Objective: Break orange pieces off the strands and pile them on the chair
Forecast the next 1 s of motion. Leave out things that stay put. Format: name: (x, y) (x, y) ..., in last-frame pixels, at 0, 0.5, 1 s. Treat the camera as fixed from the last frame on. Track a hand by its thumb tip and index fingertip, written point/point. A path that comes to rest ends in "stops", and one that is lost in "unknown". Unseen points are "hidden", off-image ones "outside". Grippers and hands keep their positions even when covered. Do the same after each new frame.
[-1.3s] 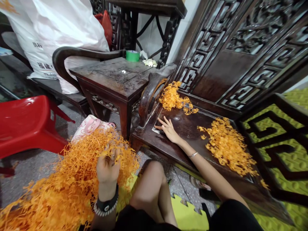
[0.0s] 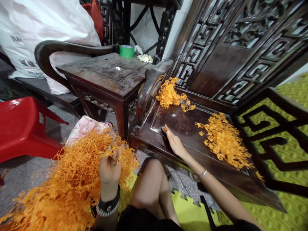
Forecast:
right hand: (167, 132)/(165, 124) (173, 130)/(168, 125) (177, 122)/(167, 119)

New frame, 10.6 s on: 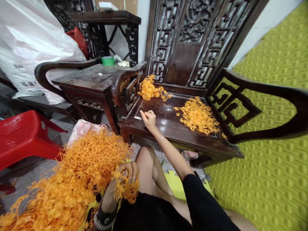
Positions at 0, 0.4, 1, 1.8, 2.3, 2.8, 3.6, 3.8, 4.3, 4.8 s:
bunch of orange plastic strands: hidden (151, 173) (205, 194) (185, 179) (191, 203) (226, 206) outside outside (277, 202) (223, 184)
right hand: (140, 111)/(146, 119) (162, 163)/(152, 158) (201, 182)/(199, 189) (181, 176)/(178, 182) (196, 181)/(188, 188) (252, 193)/(239, 192) outside outside (292, 215)/(274, 188) (230, 185)/(220, 183)

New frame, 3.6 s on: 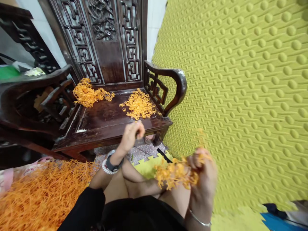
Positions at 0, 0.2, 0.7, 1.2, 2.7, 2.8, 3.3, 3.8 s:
bunch of orange plastic strands: (179, 172) (189, 167) (177, 143) (155, 150) (221, 189) (242, 183) (182, 179) (239, 165)
left hand: (140, 120)/(141, 137) (144, 111)/(143, 115) (189, 154)/(183, 136) (163, 142)/(157, 144) (148, 159)/(139, 171) (142, 150)/(135, 163) (172, 151)/(175, 149) (146, 139)/(143, 147)
right hand: (200, 150)/(195, 155) (219, 149)/(210, 151) (182, 147)/(177, 135) (157, 148)/(155, 150) (211, 158)/(207, 157) (220, 156)/(218, 156) (169, 149)/(172, 161) (258, 136)/(252, 150)

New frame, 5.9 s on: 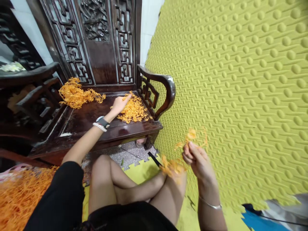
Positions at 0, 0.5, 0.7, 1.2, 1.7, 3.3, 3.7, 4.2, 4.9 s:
bunch of orange plastic strands: (179, 159) (172, 155) (168, 152) (157, 156) (148, 160) (191, 159) (171, 146) (149, 146) (146, 145)
left hand: (131, 96)/(124, 105) (133, 91)/(136, 98) (135, 93)/(138, 97) (158, 163)/(156, 162) (145, 157)/(145, 161) (118, 115)/(112, 124) (141, 104)/(140, 102) (153, 157)/(154, 158) (149, 144)/(149, 144)
right hand: (190, 142)/(187, 155) (183, 134)/(180, 146) (182, 133)/(178, 144) (178, 129)/(175, 140) (162, 156)/(168, 159) (187, 161)/(204, 169) (168, 145)/(174, 147) (153, 146)/(157, 150) (150, 149)/(151, 163)

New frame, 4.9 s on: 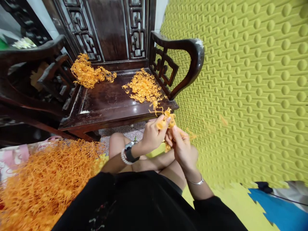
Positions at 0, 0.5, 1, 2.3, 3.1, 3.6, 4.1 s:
bunch of orange plastic strands: (166, 123) (167, 116) hidden (201, 173) (183, 135) (173, 163) (214, 147)
left hand: (169, 121)/(169, 123) (157, 91)/(155, 108) (130, 71)/(137, 83) (135, 126)/(131, 130) (173, 125)/(172, 124) (146, 167)/(134, 175) unknown

